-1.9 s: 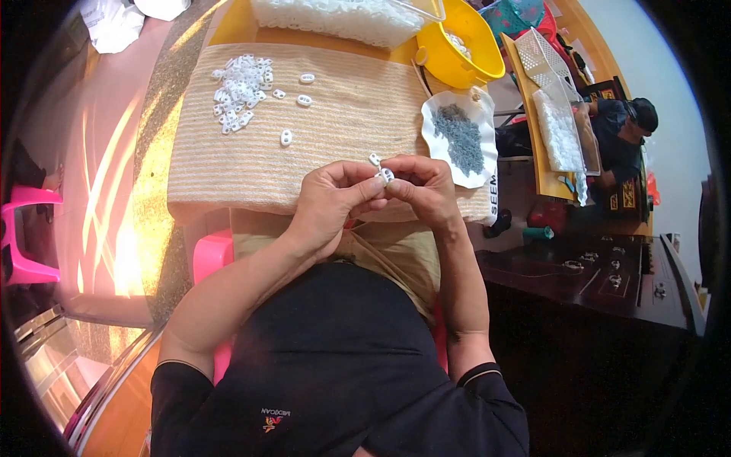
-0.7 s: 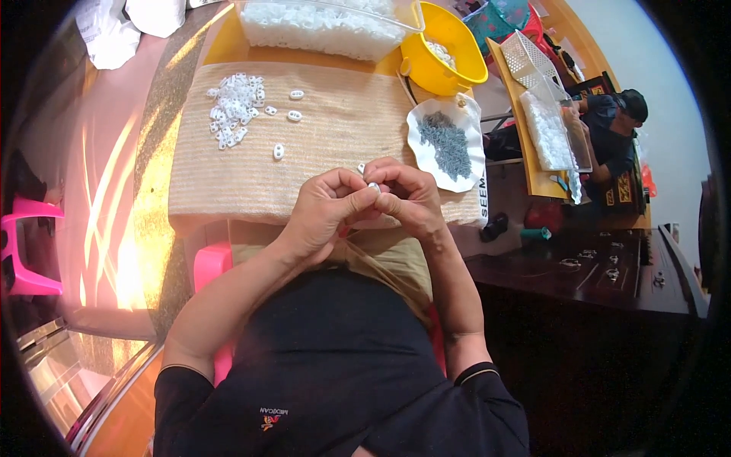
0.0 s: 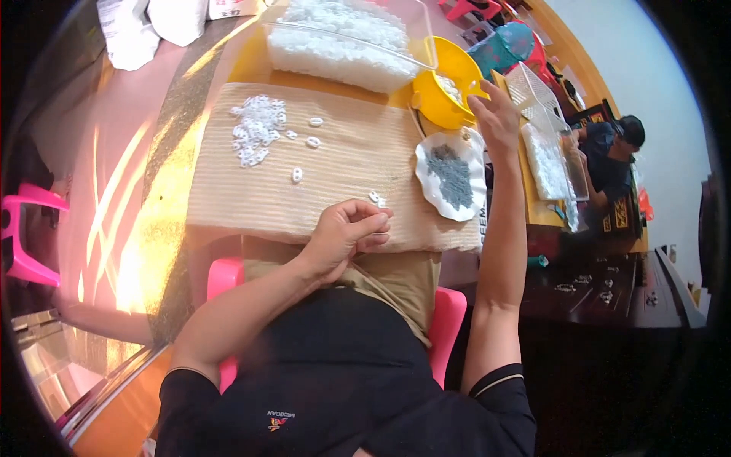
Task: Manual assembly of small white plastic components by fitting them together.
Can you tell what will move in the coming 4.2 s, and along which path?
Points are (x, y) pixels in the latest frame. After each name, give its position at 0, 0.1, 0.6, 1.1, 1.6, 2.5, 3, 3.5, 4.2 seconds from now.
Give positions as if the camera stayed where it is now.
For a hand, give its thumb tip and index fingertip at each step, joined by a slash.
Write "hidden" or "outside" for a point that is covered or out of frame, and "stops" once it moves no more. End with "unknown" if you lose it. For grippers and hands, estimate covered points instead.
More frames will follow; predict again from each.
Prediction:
white oval plastic housing: (313, 142) (313, 142) (324, 136) (340, 146) (339, 161) stops
left hand: (380, 216)/(381, 216) (381, 215)/(380, 216) (378, 210)/(374, 212) (371, 206)/(368, 209) (374, 209)/(369, 212) (367, 202)/(371, 204) (369, 202)/(377, 212) (372, 201)/(379, 215) (372, 212)/(377, 197)
right hand: (468, 97)/(469, 90) (432, 108)/(432, 99) (315, 145)/(315, 133) (331, 158)/(333, 148) (397, 172)/(395, 161) (382, 194)/(380, 184) (382, 203)/(380, 193) (382, 207)/(375, 205) (396, 191)/(394, 191)

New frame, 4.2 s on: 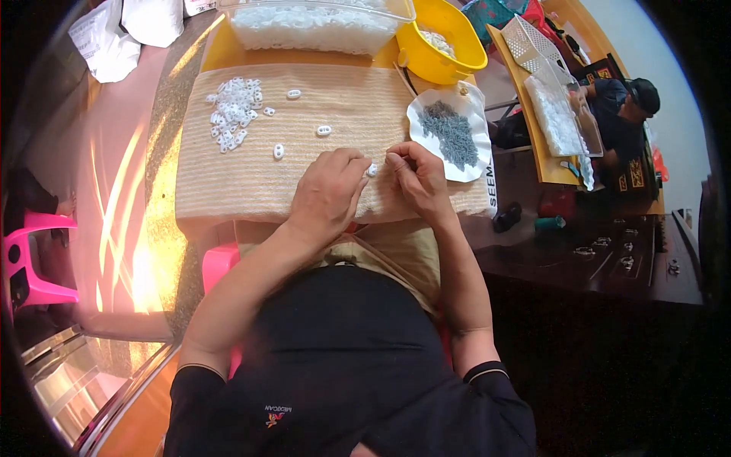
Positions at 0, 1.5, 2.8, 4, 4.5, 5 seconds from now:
right hand: (391, 156)/(389, 156) (387, 158)/(387, 157) (378, 163)/(374, 166) (377, 167)/(372, 168) (374, 165)/(369, 166) (382, 162)/(371, 165)

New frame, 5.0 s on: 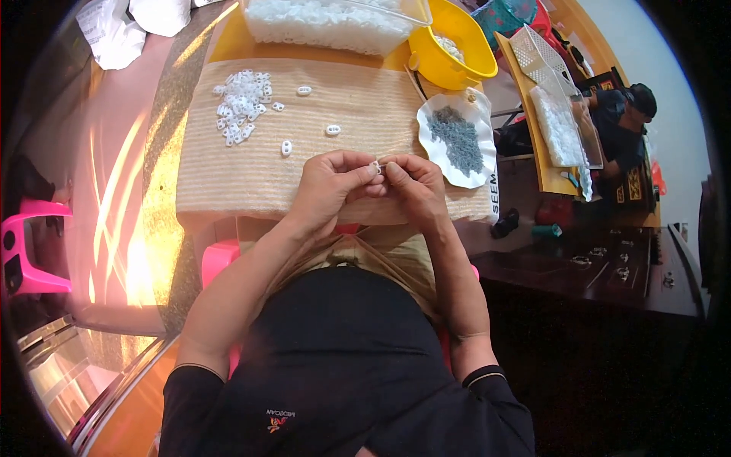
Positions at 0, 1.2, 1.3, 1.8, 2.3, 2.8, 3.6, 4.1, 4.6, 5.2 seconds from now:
white oval plastic housing: (332, 130) (349, 130) (349, 130) (344, 137) (353, 151) (374, 147) (377, 153) (377, 154) (375, 156) (371, 161)
small white plastic insert: (376, 167) (314, 113) (313, 113) (325, 119) (334, 125) (349, 143) (362, 159) (363, 162) stops
left hand: (372, 168)/(374, 162) (309, 117)/(308, 112) (308, 117)/(307, 112) (319, 123)/(316, 117) (327, 131)/(327, 123) (344, 145)/(344, 139) (356, 159)/(358, 154) (358, 162)/(360, 156) stops
right hand: (390, 165)/(379, 167) (340, 132)/(341, 127) (339, 133)/(341, 127) (347, 144)/(346, 135) (353, 159)/(347, 143) (375, 156)/(371, 137) (380, 164)/(375, 146) (380, 167)/(374, 148) (379, 169)/(371, 150) (374, 173)/(367, 156)

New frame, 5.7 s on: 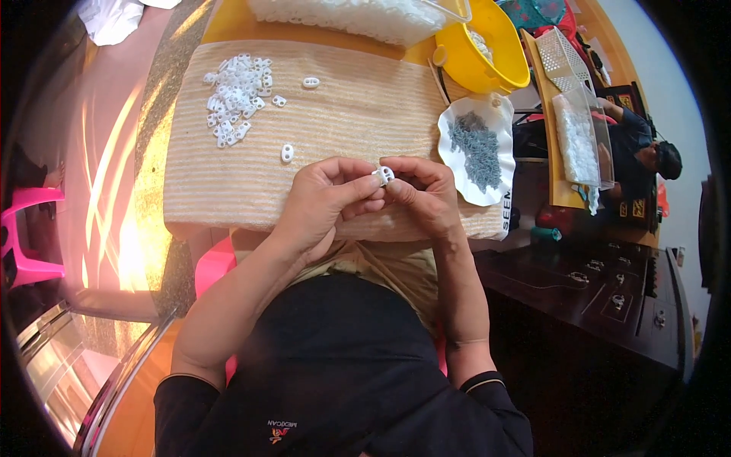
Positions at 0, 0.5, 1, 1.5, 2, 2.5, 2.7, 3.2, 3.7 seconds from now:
left hand: (373, 176)/(374, 170) (377, 176)/(378, 171) (381, 186)/(379, 185) (382, 181)/(381, 184) (386, 179)/(384, 185) (384, 182)/(382, 189) (378, 173)/(377, 178) (360, 155)/(357, 161) (366, 159)/(361, 167)
right hand: (389, 183)/(381, 163) (393, 187)/(386, 163) (389, 196)/(383, 171) (392, 191)/(387, 170) (463, 143)/(459, 137) (453, 130)/(460, 112) (428, 152)/(431, 138) (396, 192)/(397, 177) (403, 183)/(404, 174)

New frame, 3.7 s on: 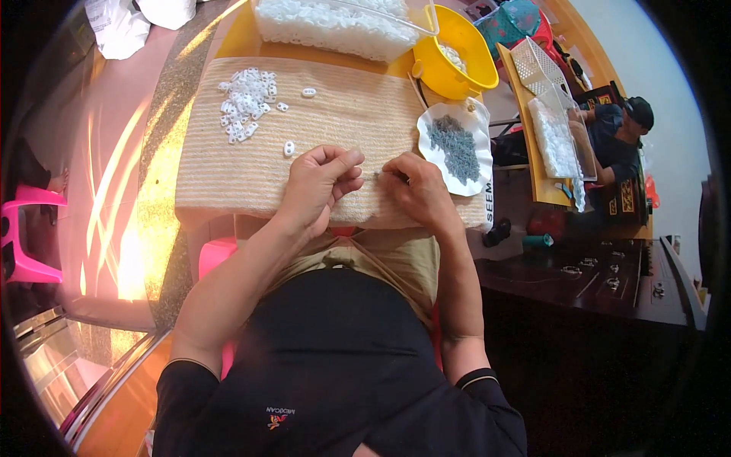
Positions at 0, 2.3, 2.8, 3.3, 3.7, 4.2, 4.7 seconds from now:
left hand: (356, 151)/(351, 159) (376, 178)/(378, 175) stops
right hand: (390, 178)/(390, 170) (444, 147)/(444, 139) (440, 148)/(439, 142) (439, 148)/(439, 145) (439, 151)/(440, 149) (441, 153)/(441, 148) (444, 159)/(441, 153)

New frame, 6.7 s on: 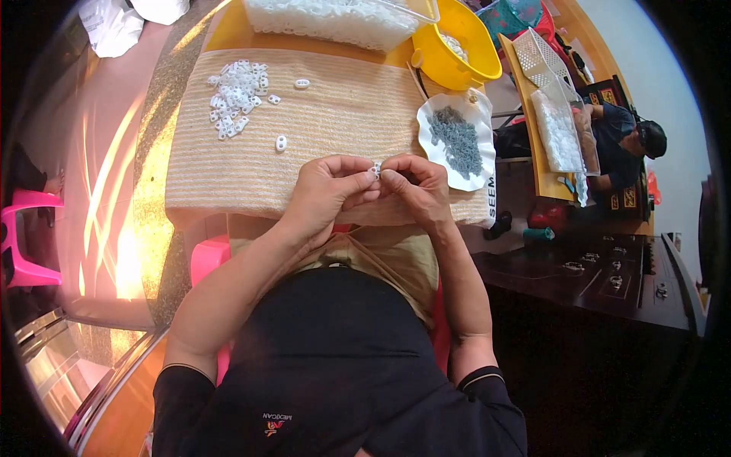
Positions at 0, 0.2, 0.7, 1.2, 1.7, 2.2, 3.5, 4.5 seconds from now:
small white plastic insert: (376, 170) (376, 170) (375, 171) (375, 173) (374, 173) (362, 158) (374, 159) (402, 181)
left hand: (370, 172)/(371, 169) (370, 172)/(371, 169) (370, 174)/(371, 169) (372, 177)/(373, 173) (371, 173)/(372, 169) (359, 160)/(359, 156) (367, 159)/(368, 152) (390, 186)/(394, 173)
right hand: (385, 174)/(381, 170) (385, 174)/(382, 169) (384, 174)/(380, 171) (381, 177)/(377, 178) (385, 173)/(377, 172) (395, 166)/(393, 156) (381, 161)/(378, 151) (290, 155)/(287, 144)

